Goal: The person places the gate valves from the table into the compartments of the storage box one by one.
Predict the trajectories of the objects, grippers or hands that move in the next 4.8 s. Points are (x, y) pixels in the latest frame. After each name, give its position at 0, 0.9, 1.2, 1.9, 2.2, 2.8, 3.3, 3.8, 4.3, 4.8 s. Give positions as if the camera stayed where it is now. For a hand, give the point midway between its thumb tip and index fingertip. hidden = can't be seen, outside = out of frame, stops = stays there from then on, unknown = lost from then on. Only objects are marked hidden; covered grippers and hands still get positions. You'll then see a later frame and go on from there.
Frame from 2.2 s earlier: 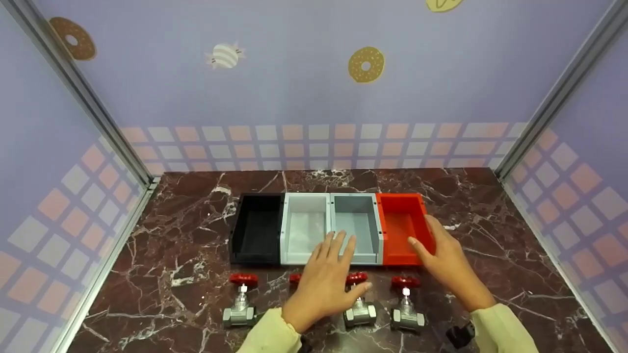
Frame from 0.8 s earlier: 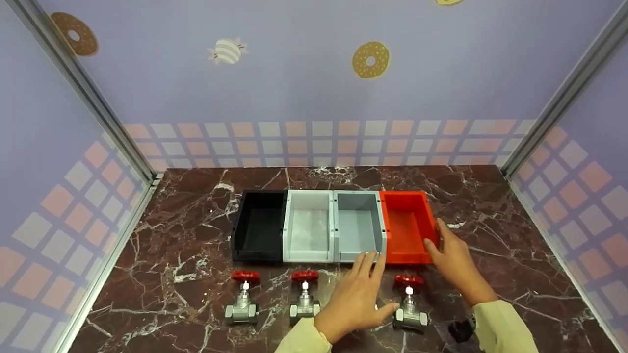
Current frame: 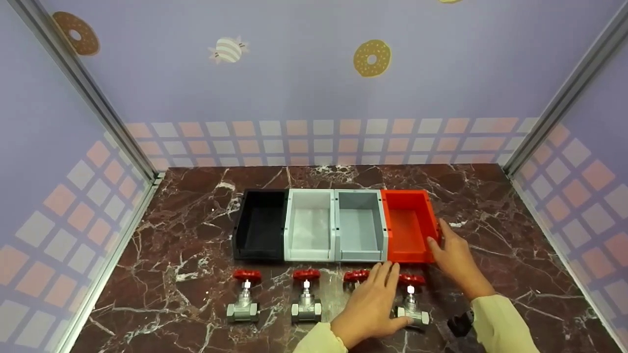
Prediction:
left hand: (402, 286) (408, 295) (408, 294) (413, 295) (415, 295) (416, 295) (418, 296) (418, 297) (415, 294) (417, 291)

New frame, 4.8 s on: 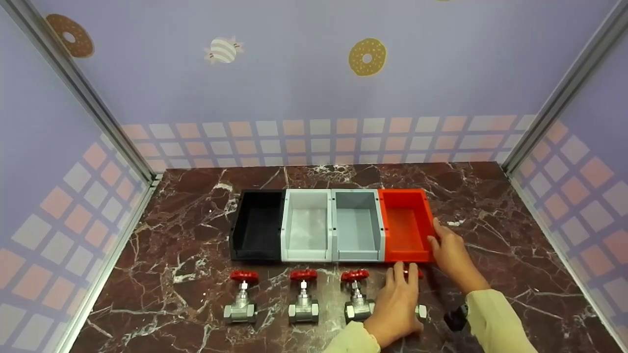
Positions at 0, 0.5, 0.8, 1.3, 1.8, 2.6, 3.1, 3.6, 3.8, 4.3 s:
metal gate valve with red handwheel: (408, 297) (409, 291) (409, 286) (409, 282) (410, 278) (410, 269) (412, 265) (412, 261) (412, 260) (412, 256)
left hand: (414, 290) (415, 284) (415, 280) (417, 276) (417, 271) (417, 263) (418, 258) (418, 255) stops

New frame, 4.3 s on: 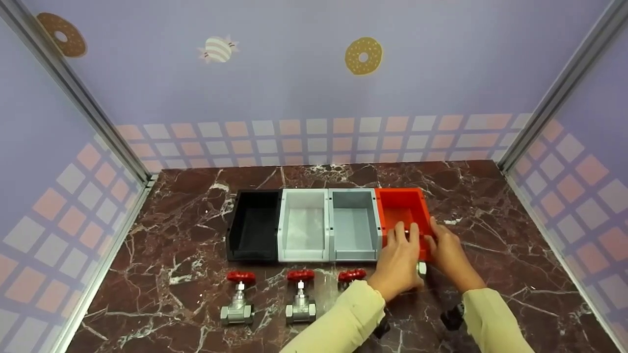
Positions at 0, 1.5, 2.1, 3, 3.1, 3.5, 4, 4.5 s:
metal gate valve with red handwheel: (409, 255) (410, 244) (409, 241) (406, 235) (407, 235) (406, 233) (405, 230) (404, 226)
left hand: (415, 249) (416, 238) (415, 234) (414, 228) (413, 228) (412, 226) (410, 222) (411, 218)

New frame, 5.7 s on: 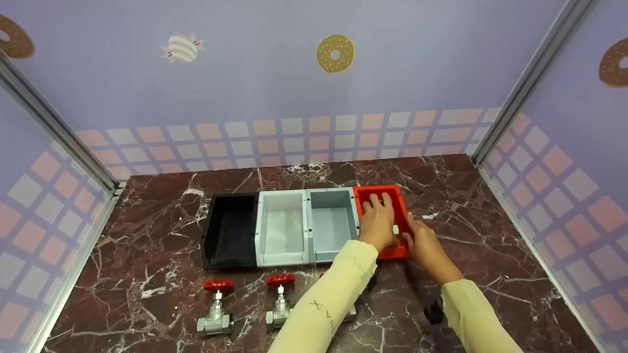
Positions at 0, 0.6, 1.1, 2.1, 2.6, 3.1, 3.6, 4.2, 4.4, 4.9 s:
left hand: (387, 212) (384, 210) (385, 210) (386, 211) (393, 208) (396, 210) (392, 217) (384, 227) (383, 229) (374, 237)
right hand: (402, 218) (401, 219) (401, 219) (402, 219) (402, 216) (410, 213) (408, 212) (397, 211) (394, 210) (390, 210)

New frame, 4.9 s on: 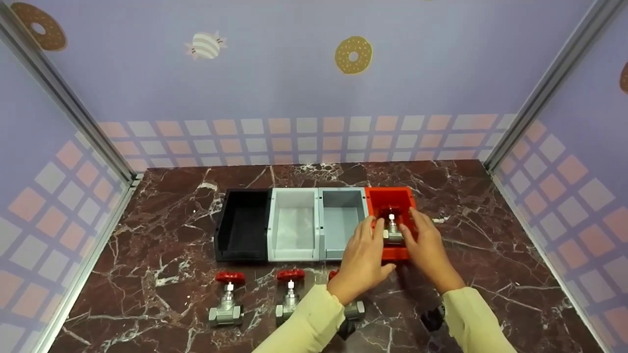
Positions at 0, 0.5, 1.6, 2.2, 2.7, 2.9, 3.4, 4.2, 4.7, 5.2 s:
left hand: (385, 237) (373, 247) (357, 273) (356, 283) (355, 287) (355, 288) (353, 288) (354, 289) (354, 286) (354, 282)
right hand: (402, 212) (392, 213) (373, 217) (368, 218) stops

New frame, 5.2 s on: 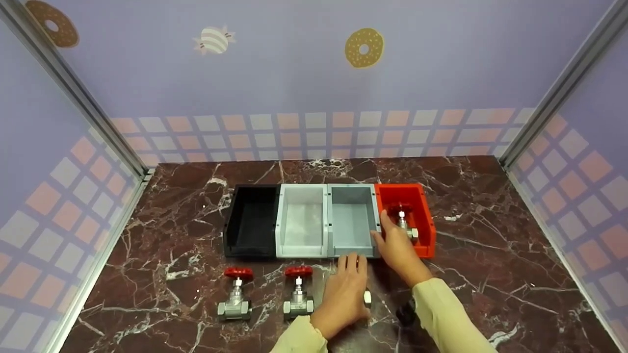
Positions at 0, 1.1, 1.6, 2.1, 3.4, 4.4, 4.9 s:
metal gate valve with red handwheel: (352, 282) (352, 268) (353, 262) (352, 255) (351, 246) (351, 238) (351, 235)
left hand: (363, 279) (360, 264) (361, 259) (361, 255) (361, 245) (360, 238) (359, 234)

